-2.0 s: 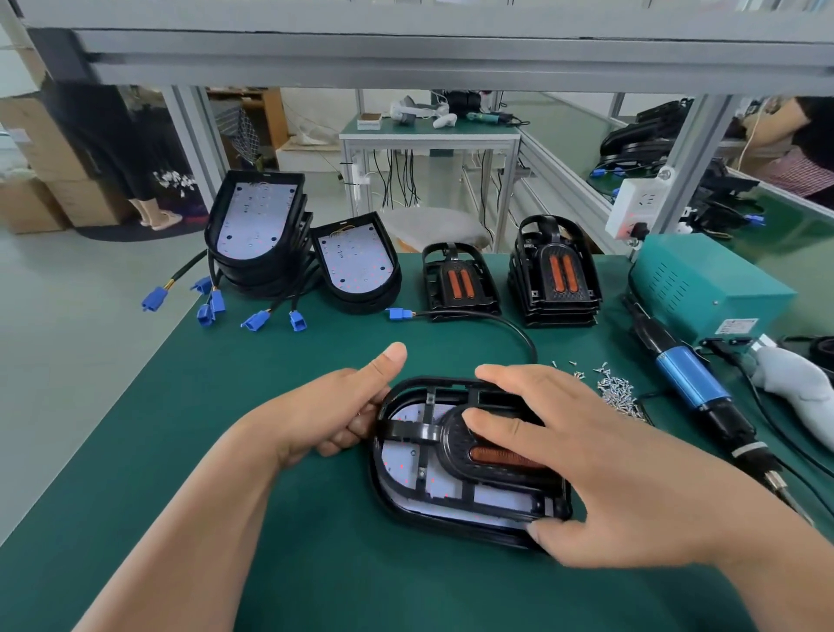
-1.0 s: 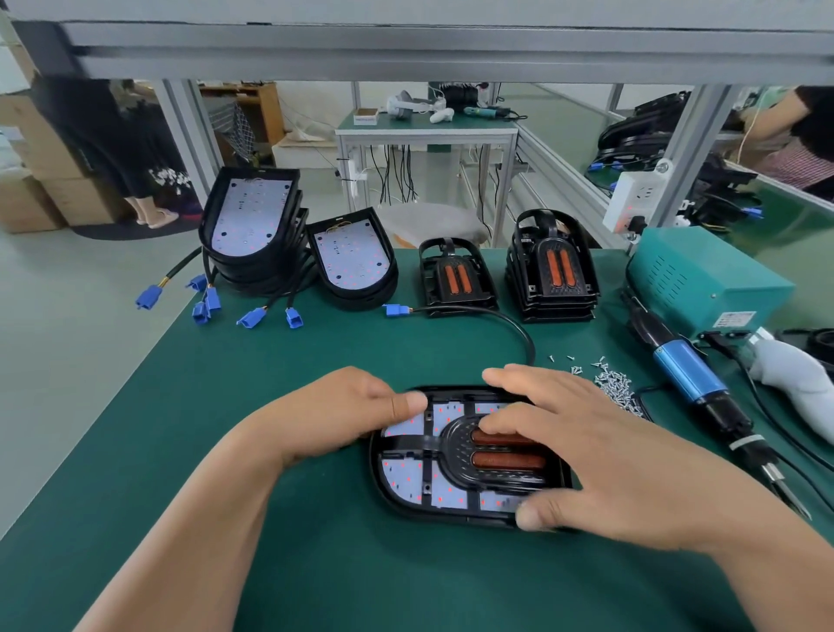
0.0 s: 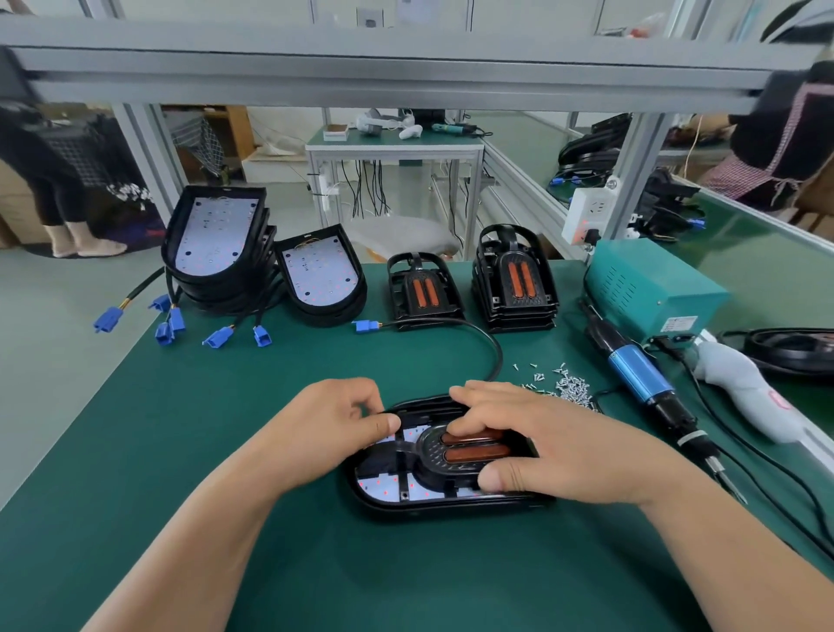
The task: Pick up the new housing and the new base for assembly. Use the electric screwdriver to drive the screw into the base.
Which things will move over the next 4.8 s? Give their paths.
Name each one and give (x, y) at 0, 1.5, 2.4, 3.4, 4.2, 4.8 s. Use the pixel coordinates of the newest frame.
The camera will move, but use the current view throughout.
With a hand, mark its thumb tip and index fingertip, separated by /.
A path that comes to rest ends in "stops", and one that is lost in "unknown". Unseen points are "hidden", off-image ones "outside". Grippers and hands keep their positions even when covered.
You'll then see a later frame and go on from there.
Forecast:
black housing cover with orange reflectors: (446, 456) (462, 472) stops
black base with LED board: (430, 476) (444, 491) stops
blue and black electric screwdriver: (642, 375) (648, 347) (635, 287) (548, 316) stops
left hand: (396, 419)/(371, 428) (350, 388)/(370, 377) (379, 362)/(389, 363) (416, 397)/(424, 389) (422, 402)/(426, 393) (424, 407)/(426, 394)
right hand: (477, 475)/(448, 426) (630, 334)/(639, 347) (629, 244)/(627, 256) (559, 272)/(543, 290) (554, 270)/(544, 283) (549, 271)/(541, 281)

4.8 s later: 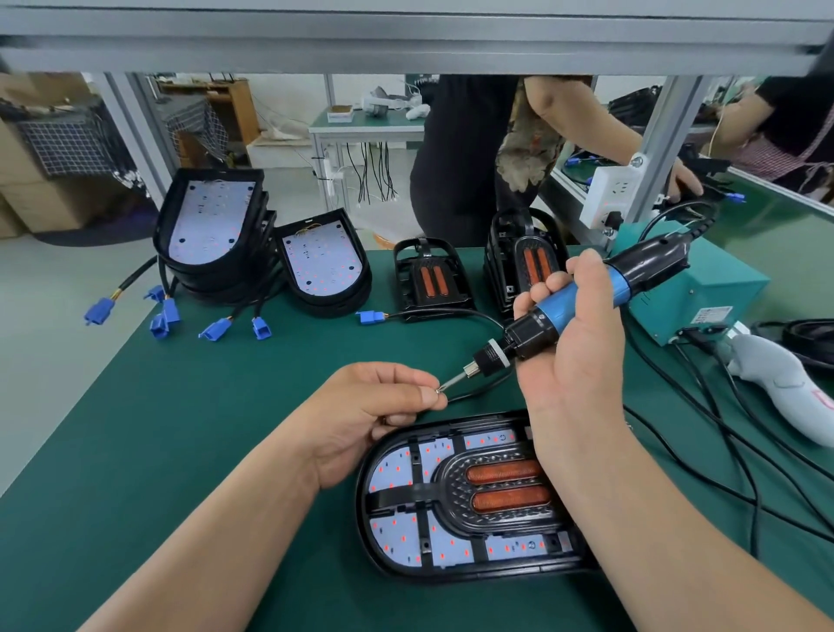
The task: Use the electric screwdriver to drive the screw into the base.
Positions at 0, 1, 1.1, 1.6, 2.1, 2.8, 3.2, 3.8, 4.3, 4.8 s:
black housing cover with orange reflectors: (476, 493) (476, 493) (476, 493) (482, 492) (484, 482) (484, 481) (484, 481) (483, 480) (485, 485) (492, 505)
black base with LED board: (456, 515) (456, 515) (456, 515) (461, 515) (467, 504) (466, 505) (466, 505) (465, 502) (466, 508) (472, 529)
blue and black electric screwdriver: (568, 304) (565, 313) (567, 313) (627, 302) (650, 288) (621, 288) (617, 289) (603, 291) (656, 285) (623, 311)
small silver screw: (438, 390) (438, 382) (439, 380) (481, 377) (525, 412) (523, 428) (523, 428) (524, 429) hidden hidden
left hand: (433, 406)/(435, 393) (432, 397)/(431, 383) (427, 389)/(431, 378) (450, 425)/(446, 425) (454, 428)/(439, 438) (457, 427)/(440, 440) (456, 428)/(441, 440) (458, 426)/(439, 440) (459, 430)/(443, 443) (393, 404)/(425, 395)
right hand: (574, 257)/(564, 269) (566, 273)/(553, 283) (568, 274)/(555, 285) (619, 261)/(611, 273) (630, 245)/(626, 240) (587, 257)/(581, 246) (577, 264)/(573, 247) (557, 282)/(564, 267) (616, 272)/(604, 228) (608, 269)/(602, 262)

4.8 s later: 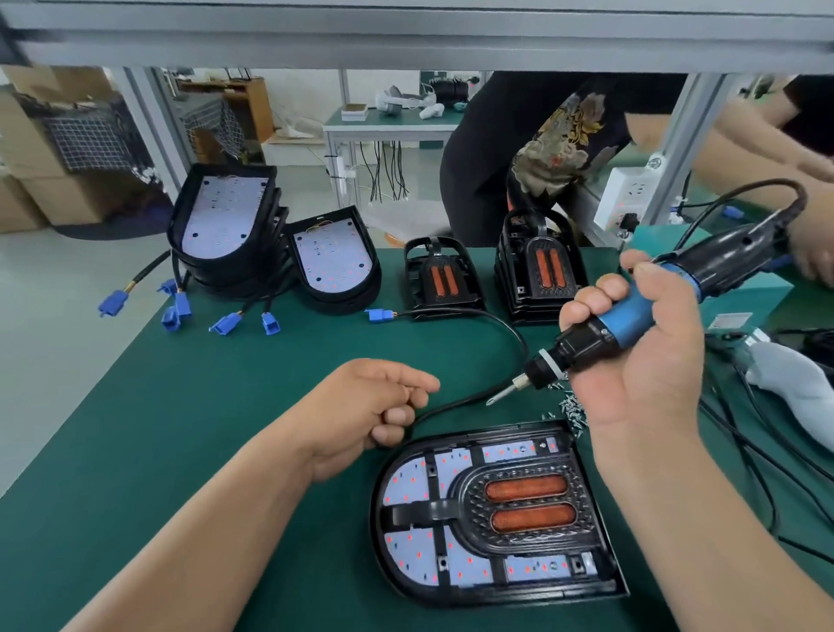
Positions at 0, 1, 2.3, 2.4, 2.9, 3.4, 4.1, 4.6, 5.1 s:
blue and black electric screwdriver: (639, 314) (590, 302) (573, 302) (575, 302) (569, 301) (564, 305) (579, 304) (542, 310) (524, 319)
small silver screw: hidden (412, 390) (440, 389) (441, 388) (443, 392) (441, 386) (441, 433) (444, 455) (437, 461)
left hand: (399, 403)/(432, 395) (413, 377)/(436, 382) (431, 398)/(447, 389) (431, 399)/(445, 388) (431, 402)/(445, 388) (430, 394)/(448, 378) (413, 438)/(422, 443) (414, 444)/(426, 450) (416, 443)/(425, 451)
right hand: (623, 271)/(618, 264) (577, 254)/(579, 258) (559, 256)/(564, 264) (557, 255)/(562, 264) (562, 250)/(561, 261) (553, 264)/(553, 274) (547, 274)/(550, 262) (496, 305)/(506, 266) (477, 320)/(485, 273)

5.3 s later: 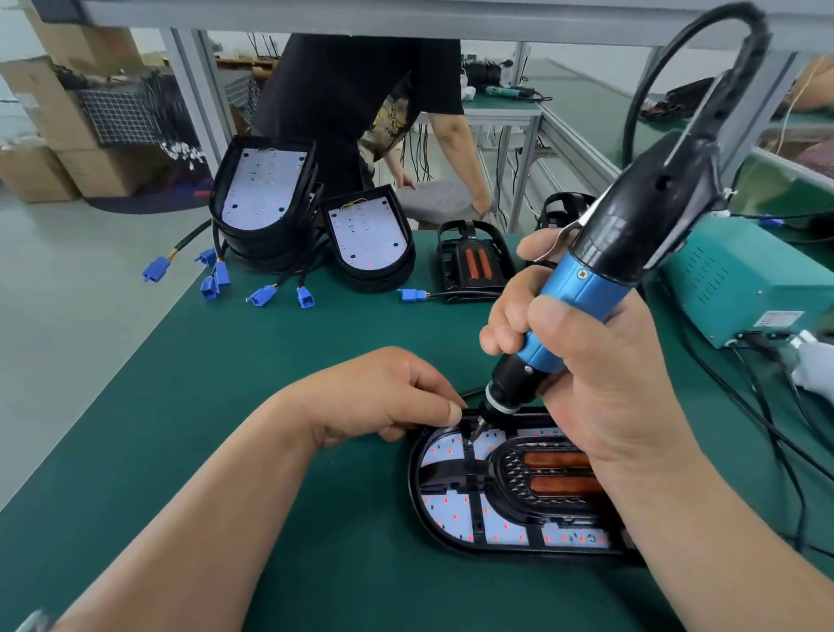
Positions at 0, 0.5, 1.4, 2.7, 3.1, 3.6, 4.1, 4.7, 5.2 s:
black base with LED board: (509, 498) (508, 491) (511, 504) (511, 504) (511, 504) (511, 504) (511, 504) (506, 486) (505, 481)
blue and black electric screwdriver: (569, 308) (552, 305) (644, 288) (641, 292) (635, 292) (622, 294) (634, 293) (633, 293) (587, 316)
small silver screw: hidden hidden hidden (473, 372) (475, 374) (478, 378) (475, 371) (483, 433) (479, 496)
left hand: (454, 418)/(464, 425) (455, 417)/(463, 426) (444, 375)/(468, 376) (471, 385)/(485, 374) (471, 385)/(483, 373) (471, 382)/(488, 364) (469, 370)/(487, 363) (467, 410)/(463, 415) (467, 407)/(460, 414)
right hand: (519, 306)/(518, 255) (501, 309)/(503, 270) (625, 256)/(632, 231) (626, 257)/(641, 237) (622, 256)/(632, 239) (617, 247)/(613, 257) (627, 253)/(624, 257) (602, 259)/(599, 242) (546, 315)/(524, 272)

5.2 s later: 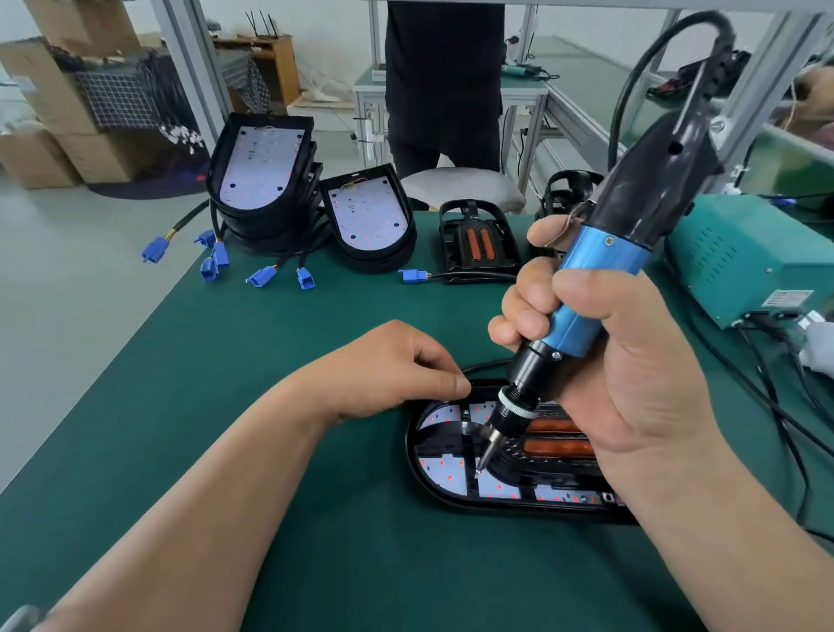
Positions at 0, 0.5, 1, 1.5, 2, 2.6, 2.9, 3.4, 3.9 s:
black housing cover with orange reflectors: (525, 440) (526, 442) (528, 446) (527, 444) (529, 458) stops
black base with LED board: (504, 460) (505, 462) (506, 466) (505, 464) (507, 478) stops
blue and black electric screwdriver: (589, 289) (579, 301) (571, 315) (616, 287) (667, 269) (662, 271) (656, 275) (661, 268) (645, 273)
left hand: (467, 386)/(460, 394) (465, 388)/(457, 398) (472, 388)/(447, 404) (471, 388)/(461, 396) (442, 355)/(468, 353) (434, 310)/(452, 331) (441, 336)/(457, 333) (464, 348)/(481, 343) (467, 364)/(481, 353)
right hand: (547, 289)/(525, 245) (535, 304)/(508, 257) (526, 323)/(501, 288) (566, 276)/(542, 234) (652, 222)/(653, 208) (644, 230)/(648, 218) (640, 233)/(644, 220) (661, 219)/(661, 226) (639, 229)/(644, 229)

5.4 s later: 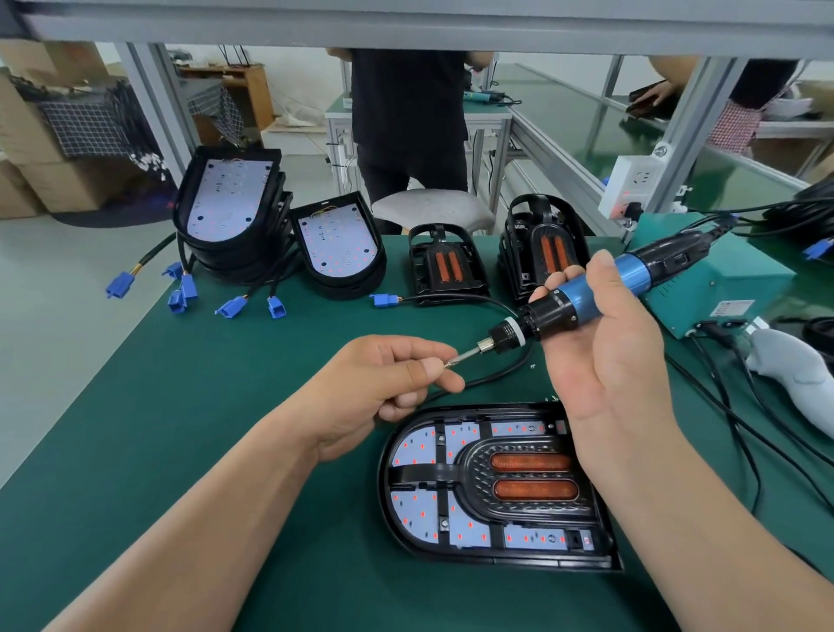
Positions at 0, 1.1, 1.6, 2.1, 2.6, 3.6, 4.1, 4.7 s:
black housing cover with orange reflectors: (499, 478) (479, 443) (480, 441) (481, 440) (480, 445) stops
black base with LED board: (478, 499) (459, 464) (461, 460) (462, 460) (461, 465) stops
blue and black electric screwdriver: (597, 291) (689, 294) (715, 300) (693, 310) (691, 334) (690, 304) (821, 277) (820, 315)
small silver screw: (447, 365) (523, 401) (555, 471) (556, 484) (555, 495) stops
left hand: (436, 369)/(449, 359) (434, 390)/(429, 398) (436, 387)/(428, 397) (435, 388)/(427, 397) (437, 389)/(419, 404) (435, 390)/(419, 403) (434, 387)/(424, 397) (441, 385)/(426, 390)
right hand: (583, 260)/(584, 264) (673, 253)/(664, 255) (686, 271)/(667, 248) (659, 293)/(632, 265) (660, 317)/(610, 287) (718, 256)/(627, 261) outside/(770, 237) (809, 278)/(773, 286)

